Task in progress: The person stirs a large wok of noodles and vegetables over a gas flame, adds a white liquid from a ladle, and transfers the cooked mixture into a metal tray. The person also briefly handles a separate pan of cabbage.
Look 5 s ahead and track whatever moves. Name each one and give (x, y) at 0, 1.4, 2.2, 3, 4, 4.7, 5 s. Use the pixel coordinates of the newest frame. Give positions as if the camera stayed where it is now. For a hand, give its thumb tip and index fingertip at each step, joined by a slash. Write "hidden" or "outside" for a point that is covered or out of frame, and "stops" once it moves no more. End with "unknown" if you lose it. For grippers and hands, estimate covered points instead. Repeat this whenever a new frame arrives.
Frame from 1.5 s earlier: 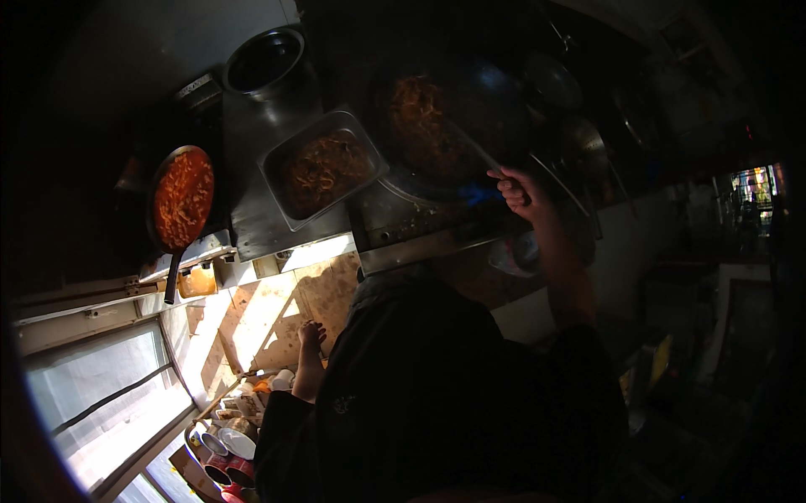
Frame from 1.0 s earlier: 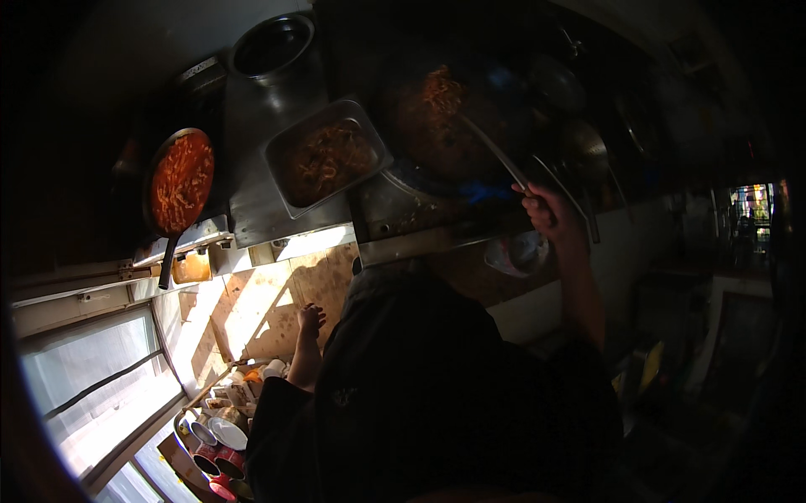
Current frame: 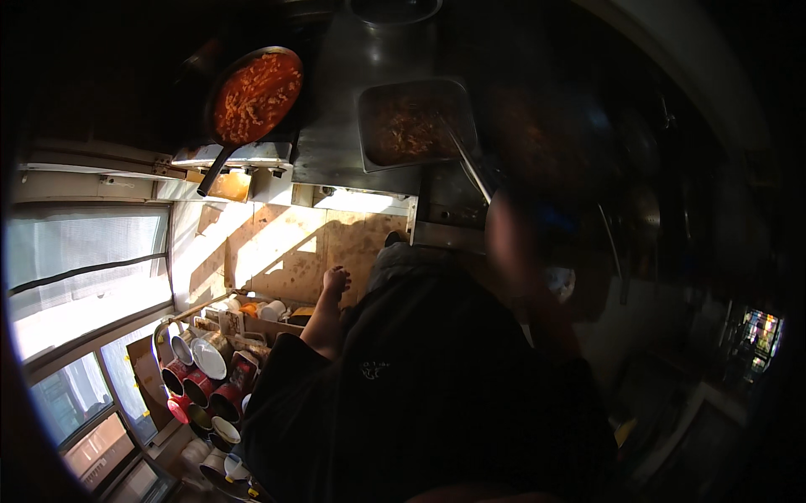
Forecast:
long-handled metal ladle: (458, 151) (556, 198) (584, 171) (478, 146) (563, 186) (574, 180) (577, 164)
left hand: (343, 270)/(345, 265) (345, 263)/(352, 260) (344, 272)/(349, 269) (341, 270)/(343, 265) (346, 266)/(350, 262) (348, 256)/(351, 250) (347, 265)/(351, 261)
right hand: (491, 217)/(497, 205) (580, 257)/(567, 253) (609, 249)/(594, 242) (499, 216)/(506, 208) (566, 216)/(564, 223) (593, 236)/(580, 230) (605, 231)/(590, 225)

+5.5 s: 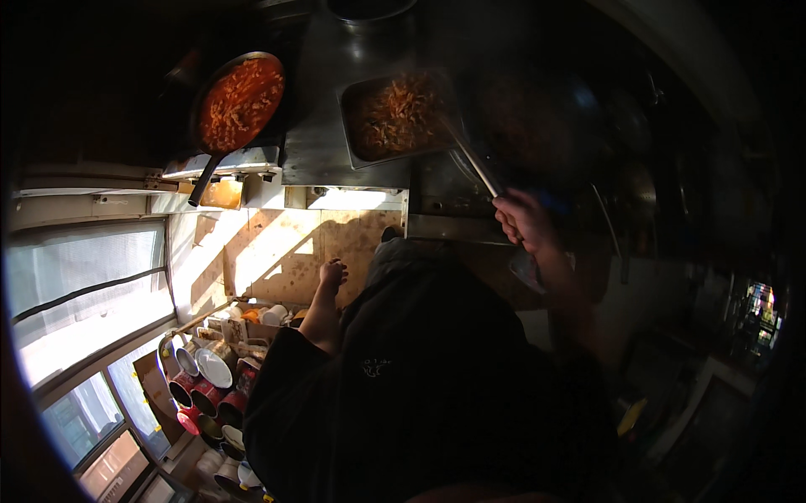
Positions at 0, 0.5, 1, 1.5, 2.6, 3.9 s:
long-handled metal ladle: (456, 141) (453, 137) (559, 124) (577, 163) (541, 161) (456, 119)
metal tray of stir-fry: (399, 117) (399, 117) (399, 119) (377, 134) (389, 112) (389, 112)
left hand: (341, 264)/(343, 259) (312, 188)/(315, 182) (342, 127)/(342, 137) (355, 178)/(359, 182) (371, 176)/(375, 177) (349, 259)/(351, 258)
right hand: (500, 199)/(494, 194) (496, 205)/(498, 213) (561, 166)/(569, 158) (619, 227)/(621, 209) (574, 214)/(557, 211) (511, 187)/(498, 185)

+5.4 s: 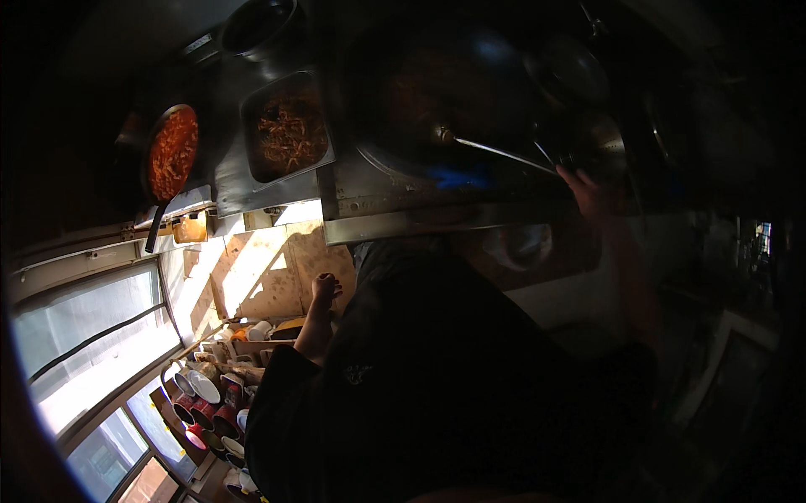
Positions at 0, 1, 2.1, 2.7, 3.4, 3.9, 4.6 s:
long-handled metal ladle: (494, 150) (492, 134) (535, 109) (521, 95) (505, 57) (499, 38) (485, 119)
blue cloth: (456, 177) (452, 169) (415, 169) (418, 170) (423, 165) (413, 169) (426, 172)
left hand: (333, 276)/(335, 274) (461, 160)/(469, 163) (438, 161)/(435, 165) (435, 162)/(434, 167) (430, 159)/(432, 157) (434, 162)/(428, 157) (408, 197)/(416, 195)
right hand: (571, 187)/(557, 165) (567, 166)/(559, 147) (571, 173)/(572, 158) (556, 174)/(560, 159) (514, 117)/(514, 117) (515, 99)/(514, 100) (526, 201)/(523, 199)

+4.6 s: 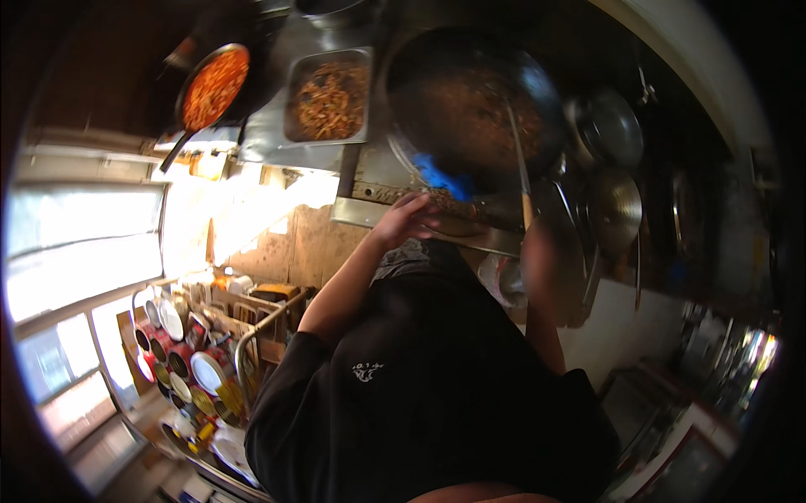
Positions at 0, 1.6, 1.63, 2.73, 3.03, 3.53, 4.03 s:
long-handled metal ladle: (518, 148) (498, 124) (498, 124) hidden hidden hidden hidden
plastic food packets with teal print: hidden hidden hidden (396, 480) (397, 475) (394, 488) outside
left hand: (423, 196)/(430, 198) (410, 209)/(408, 212) (414, 207)/(412, 210) (416, 318)/(415, 315) (423, 343)/(423, 339) (458, 394)/(458, 390) (461, 443)/(459, 438)
right hand: (532, 237)/(530, 234) (442, 326)/(442, 329) (431, 328)/(431, 331) (389, 480)/(385, 476) (390, 472)/(388, 468) (389, 496)/(387, 491) outside

